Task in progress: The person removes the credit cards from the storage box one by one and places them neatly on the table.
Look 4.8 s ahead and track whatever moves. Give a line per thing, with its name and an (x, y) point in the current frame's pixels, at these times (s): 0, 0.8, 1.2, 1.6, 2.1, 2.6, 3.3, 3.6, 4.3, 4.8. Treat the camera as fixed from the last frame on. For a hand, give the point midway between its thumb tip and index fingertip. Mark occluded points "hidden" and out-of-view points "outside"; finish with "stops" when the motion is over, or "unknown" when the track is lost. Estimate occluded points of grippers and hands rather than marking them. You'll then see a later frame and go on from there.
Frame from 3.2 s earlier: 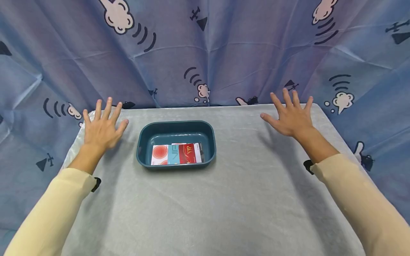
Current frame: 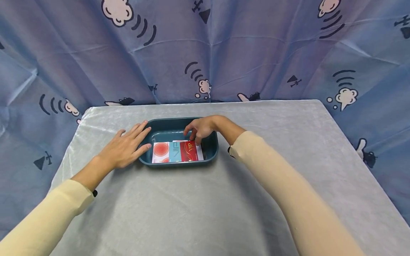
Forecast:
red VIP card: (188, 151) (188, 152) (188, 152) (188, 151) (187, 150) (185, 151) (188, 128) (194, 114) (220, 99) (225, 109)
right hand: (197, 141) (195, 143) (195, 145) (194, 144) (192, 140) (189, 140) (197, 117) (206, 104) (235, 93) (240, 104)

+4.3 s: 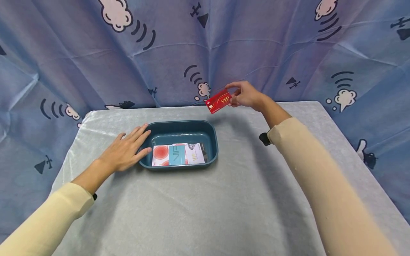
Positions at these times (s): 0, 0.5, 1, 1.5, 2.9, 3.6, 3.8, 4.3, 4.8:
red VIP card: (219, 101) (224, 112) (226, 119) (228, 122) hidden (227, 121) stops
right hand: (234, 95) (239, 107) (241, 115) (243, 119) (207, 121) (198, 136) (199, 138) (197, 141) (197, 142)

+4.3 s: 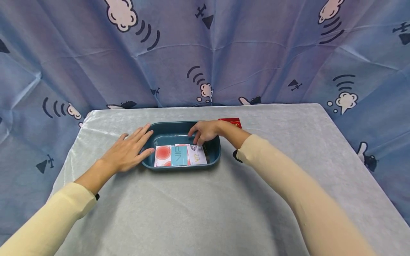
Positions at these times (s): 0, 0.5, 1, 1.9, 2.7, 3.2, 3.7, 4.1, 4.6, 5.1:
white VIP card: (197, 154) (197, 154) (196, 154) (197, 154) (201, 153) (203, 137) (210, 118) (223, 108) (245, 104) (257, 112)
right hand: (200, 142) (199, 143) (199, 142) (200, 144) (205, 141) (209, 125) (220, 109) (237, 100) (259, 97) (270, 106)

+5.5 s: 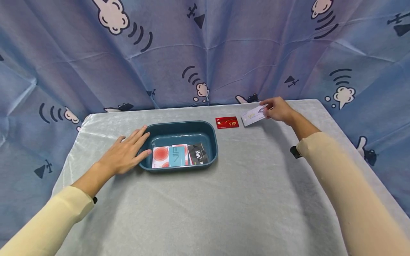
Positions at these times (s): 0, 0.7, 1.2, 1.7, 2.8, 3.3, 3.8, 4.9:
right hand: (269, 110) (267, 117) (265, 117) (261, 110) (205, 121) (199, 138) (198, 142) (197, 144)

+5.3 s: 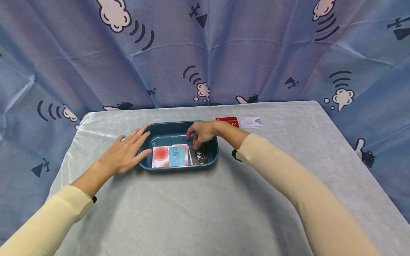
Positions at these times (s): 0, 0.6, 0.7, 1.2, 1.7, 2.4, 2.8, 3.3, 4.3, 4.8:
black VIP card: (199, 155) (199, 154) (199, 154) (198, 153) (198, 150) (202, 133) (208, 125) (220, 117) (232, 130) (233, 134)
right hand: (197, 144) (199, 146) (199, 146) (199, 145) (199, 139) (207, 120) (219, 115) (232, 109) (244, 124) (245, 130)

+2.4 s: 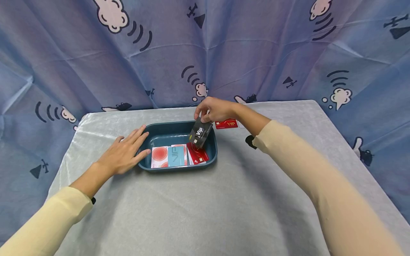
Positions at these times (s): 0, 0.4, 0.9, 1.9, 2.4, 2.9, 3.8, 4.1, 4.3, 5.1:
black VIP card: (201, 133) (206, 125) (218, 117) (230, 129) (231, 134) (231, 135) (227, 136) stops
right hand: (206, 120) (217, 115) (231, 109) (243, 124) (244, 130) (243, 131) (236, 121) (225, 119) (217, 120) (201, 132)

